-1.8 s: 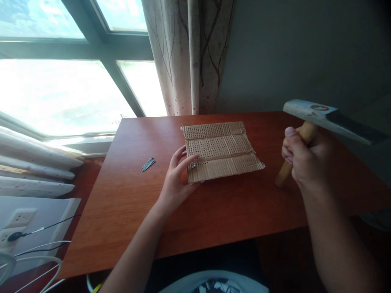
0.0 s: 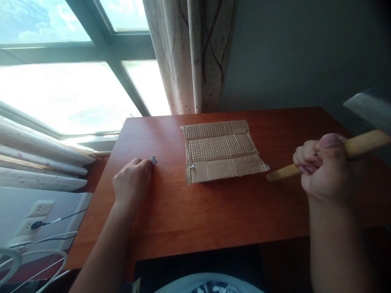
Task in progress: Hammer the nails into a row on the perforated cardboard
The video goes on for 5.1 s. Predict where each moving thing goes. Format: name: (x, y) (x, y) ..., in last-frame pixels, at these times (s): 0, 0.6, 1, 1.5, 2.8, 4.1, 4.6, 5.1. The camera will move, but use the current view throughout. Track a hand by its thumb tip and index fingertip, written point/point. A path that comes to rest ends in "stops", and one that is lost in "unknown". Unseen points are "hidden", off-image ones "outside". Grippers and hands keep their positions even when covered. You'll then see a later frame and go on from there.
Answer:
hammer with wooden handle: (357, 146) (357, 148) (361, 150) (359, 151) (355, 152) (353, 152) (352, 153) (273, 150)
steel nail: hidden (157, 166) (166, 164) (181, 160) (192, 161) (193, 160) stops
left hand: (152, 164)/(151, 166) (153, 166)/(153, 169) (158, 174)/(160, 176) (187, 164)/(184, 163) (194, 166)/(193, 166) (196, 165)/(194, 165) (196, 164)/(196, 166) (196, 165)/(197, 166)
right hand: (318, 138)/(329, 164) (319, 139)/(330, 165) (325, 139)/(331, 167) (323, 142)/(332, 167) (320, 143)/(331, 167) (318, 143)/(331, 167) (315, 144)/(327, 168) (257, 158)/(266, 165)

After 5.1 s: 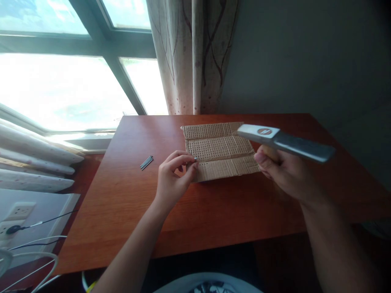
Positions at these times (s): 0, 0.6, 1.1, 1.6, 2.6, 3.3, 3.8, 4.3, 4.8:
hammer with wooden handle: (271, 151) (221, 148) (218, 151) (218, 152) (216, 155) (216, 155) (219, 149) (218, 154) (221, 154)
right hand: (256, 158)/(264, 165) (215, 161)/(236, 169) (213, 160)/(234, 170) (216, 159)/(232, 170) (216, 162)/(231, 171) (215, 162)/(229, 172) (216, 158)/(232, 169) (217, 162)/(232, 172) (219, 160)/(235, 170)

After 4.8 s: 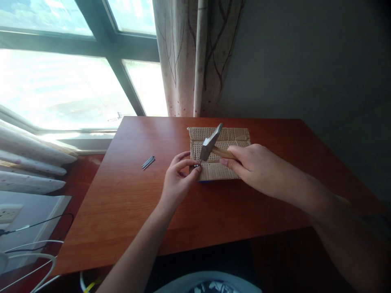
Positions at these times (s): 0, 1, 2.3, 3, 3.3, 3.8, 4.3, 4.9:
hammer with wooden handle: (224, 154) (219, 153) (218, 160) (251, 152) (266, 156) (258, 174) (231, 185) (230, 188)
left hand: (201, 167)/(200, 166) (200, 168)/(200, 167) (201, 168)/(199, 166) (200, 169)/(200, 166) (189, 165)/(186, 163) (185, 175)/(189, 180) (212, 183)/(194, 145) (213, 183)/(202, 143)
right hand: (222, 160)/(237, 169) (218, 159)/(232, 169) (219, 165)/(229, 174) (241, 160)/(255, 170) (254, 160)/(265, 170) (244, 175)/(246, 177) (230, 179)/(237, 188) (237, 180)/(234, 187)

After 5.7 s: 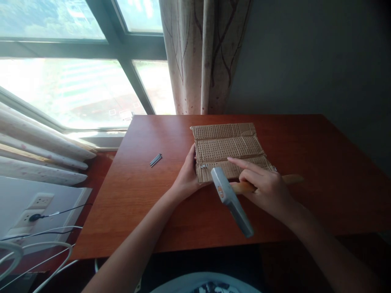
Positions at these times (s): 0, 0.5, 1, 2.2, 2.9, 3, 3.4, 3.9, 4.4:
hammer with wooden handle: (241, 187) (361, 154) (361, 147) (358, 149) (355, 150) (355, 150) (353, 150) (344, 147) (249, 153)
left hand: (220, 182)/(200, 139) (165, 163)/(166, 159) (159, 161)/(158, 162) (209, 163)/(207, 162) stops
right hand: (236, 182)/(251, 191) (326, 142)/(322, 164) (331, 132)/(331, 159) (320, 136)/(325, 160) (322, 136)/(325, 160) (321, 136)/(324, 160) (316, 136)/(322, 161) (310, 137)/(311, 158) (248, 160)/(262, 174)

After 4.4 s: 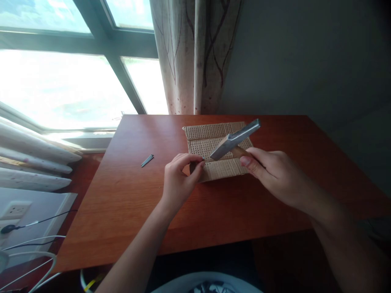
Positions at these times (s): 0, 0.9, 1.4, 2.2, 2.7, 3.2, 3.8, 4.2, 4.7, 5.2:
hammer with wooden handle: (240, 153) (224, 151) (225, 151) (224, 144) (223, 151) (221, 145) (222, 150) (221, 150) (224, 153) (221, 161)
right hand: (239, 160)/(253, 173) (226, 157)/(238, 166) (227, 157)/(239, 167) (225, 153)/(237, 162) (226, 155)/(234, 165) (226, 151)/(234, 162) (225, 154)/(234, 165) (224, 156)/(232, 166) (224, 160)/(233, 169) (224, 165)/(231, 172)

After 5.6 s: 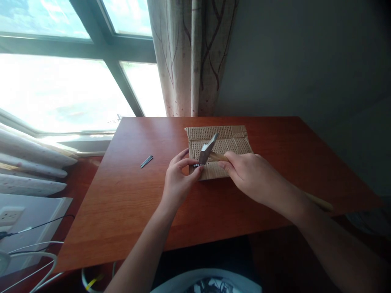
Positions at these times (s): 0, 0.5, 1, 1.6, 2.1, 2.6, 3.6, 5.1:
hammer with wooden handle: (219, 158) (229, 161) (230, 160) (239, 157) (241, 156) (239, 157) (239, 155) (292, 130)
left hand: (201, 167)/(200, 165) (202, 171)/(200, 165) (199, 172)/(195, 161) (195, 173)/(192, 183) (192, 173)/(191, 181) (192, 174)/(190, 183) (210, 191)/(210, 189) (151, 171)/(149, 172)
right hand: (222, 163)/(229, 170) (231, 165)/(237, 174) (231, 165)/(240, 175) (238, 162)/(246, 175) (240, 161)/(248, 175) (238, 162)/(245, 174) (231, 159)/(235, 165) (276, 130)/(280, 145)

